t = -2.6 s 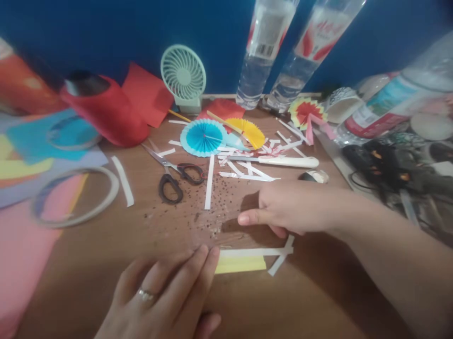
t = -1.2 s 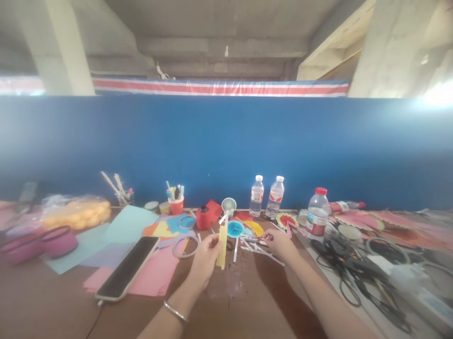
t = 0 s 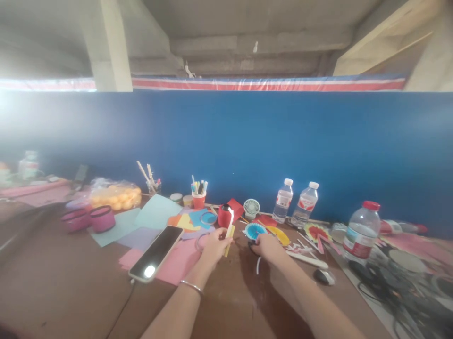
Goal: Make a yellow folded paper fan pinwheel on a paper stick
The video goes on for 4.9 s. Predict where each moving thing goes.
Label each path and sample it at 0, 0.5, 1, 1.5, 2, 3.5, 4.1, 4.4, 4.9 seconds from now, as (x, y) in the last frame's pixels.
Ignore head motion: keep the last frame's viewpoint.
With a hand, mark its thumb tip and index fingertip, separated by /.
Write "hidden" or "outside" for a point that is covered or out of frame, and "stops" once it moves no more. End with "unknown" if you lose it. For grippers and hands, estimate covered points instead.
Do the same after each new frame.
folded yellow paper strip: (229, 239) (228, 249) (231, 260) (232, 260) (231, 260) (240, 249) (232, 240) (230, 240) (227, 241)
black-handled scissors: (252, 244) (260, 257) (255, 261) (256, 262) (256, 262) (258, 254) (255, 262) stops
left hand: (232, 238)/(232, 233) (234, 234)/(236, 240) (243, 247)/(244, 257) (245, 248)/(244, 258) (243, 248)/(244, 257) (244, 245)/(241, 254) (239, 242)/(240, 245) (241, 242)/(240, 246) (239, 245)/(240, 248)
right hand: (253, 248)/(257, 248) (256, 261)/(263, 267) (250, 262)/(259, 275) (250, 264)/(259, 275) (250, 264)/(261, 275) (250, 250)/(251, 255) (248, 265)/(256, 277) stops

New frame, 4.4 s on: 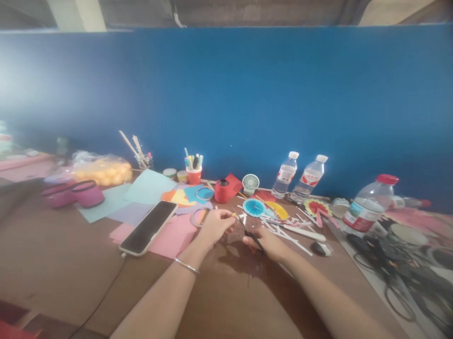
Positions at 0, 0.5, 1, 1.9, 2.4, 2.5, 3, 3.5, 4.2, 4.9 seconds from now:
folded yellow paper strip: (225, 216) (222, 217) (220, 216) (229, 232) (240, 240) (242, 239) (251, 239) stops
black-handled scissors: (251, 234) (251, 235) (251, 235) (257, 223) hidden hidden hidden hidden hidden hidden
left hand: (237, 218)/(236, 222) (235, 221)/(236, 223) (234, 220)/(236, 224) (239, 217)/(238, 217) (244, 222)/(244, 225) (242, 220)/(242, 223) (245, 221)/(245, 223) (247, 223)/(249, 226) stops
right hand: (244, 239)/(253, 252) (244, 241)/(254, 253) (245, 240)/(256, 253) (259, 220)/(257, 218) (250, 222)/(247, 225) (252, 218)/(247, 217) (250, 225)/(247, 225) stops

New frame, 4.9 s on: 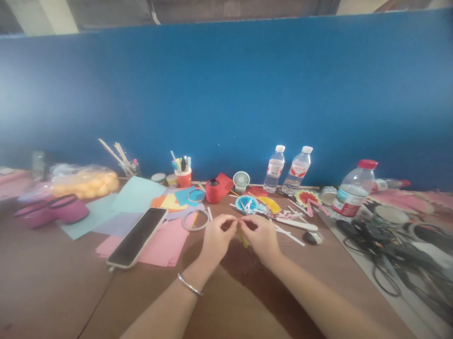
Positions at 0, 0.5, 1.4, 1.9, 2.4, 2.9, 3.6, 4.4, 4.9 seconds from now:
folded yellow paper strip: (243, 237) (240, 236) (235, 215) (234, 216) (237, 225) (244, 263) (244, 262) stops
left hand: (236, 223)/(239, 224) (236, 223)/(239, 223) (223, 213)/(221, 212) (223, 216)/(219, 214) (229, 224)/(223, 219) (229, 272)/(234, 280) (231, 270)/(241, 273) unknown
right hand: (244, 223)/(239, 224) (245, 223)/(240, 224) (272, 206)/(271, 208) (277, 201)/(274, 197) (249, 228)/(247, 231) (253, 263)/(256, 272) (259, 265)/(252, 273) (263, 265)/(269, 278) (268, 260)/(276, 269)

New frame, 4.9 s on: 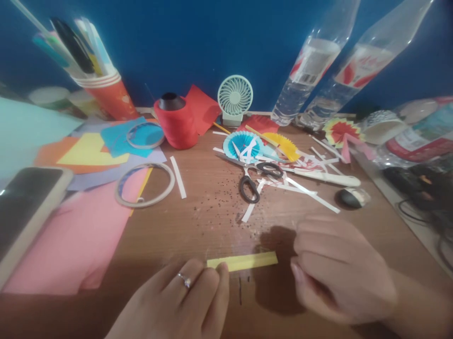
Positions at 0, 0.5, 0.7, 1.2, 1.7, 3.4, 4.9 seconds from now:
folded yellow paper strip: (242, 262) (236, 262) (236, 259) (239, 257) (236, 258) (240, 294) (240, 294)
thin white tape roll: (145, 185) (145, 185) (145, 185) (145, 185) (145, 185) (158, 180) (210, 211)
left hand: (207, 287)/(227, 271) (205, 282)/(219, 275) (202, 277)/(213, 272) (211, 272)/(229, 263) (191, 289)/(212, 268) (125, 232)/(139, 229) (196, 210)/(216, 207)
right hand: (287, 263)/(301, 280) (269, 269)/(263, 273) (272, 265)/(262, 269) (263, 262)/(250, 261) (273, 257)/(271, 266) (287, 229)/(266, 229) (238, 218)/(279, 203)

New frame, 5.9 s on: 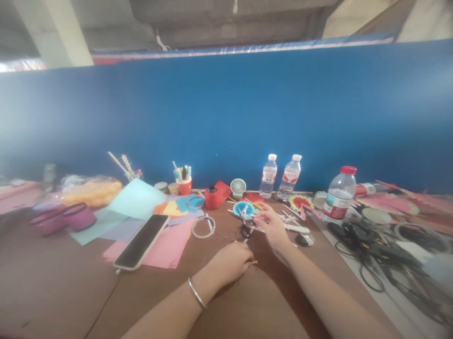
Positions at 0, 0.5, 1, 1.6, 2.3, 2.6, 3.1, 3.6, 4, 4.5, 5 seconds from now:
folded yellow paper strip: (236, 251) (232, 240) (237, 237) (238, 237) (236, 239) (235, 241) (236, 237) (237, 237) (237, 234) (238, 229) (240, 230)
right hand: (256, 218)/(257, 219) (254, 222)/(257, 222) (246, 231)/(248, 229) (246, 232)/(246, 231) (246, 235)/(246, 234) (246, 234)/(245, 233) (247, 232)/(245, 226) (247, 231)/(251, 221) (252, 223)/(251, 225) (255, 222)/(254, 224) (244, 233)/(240, 233)

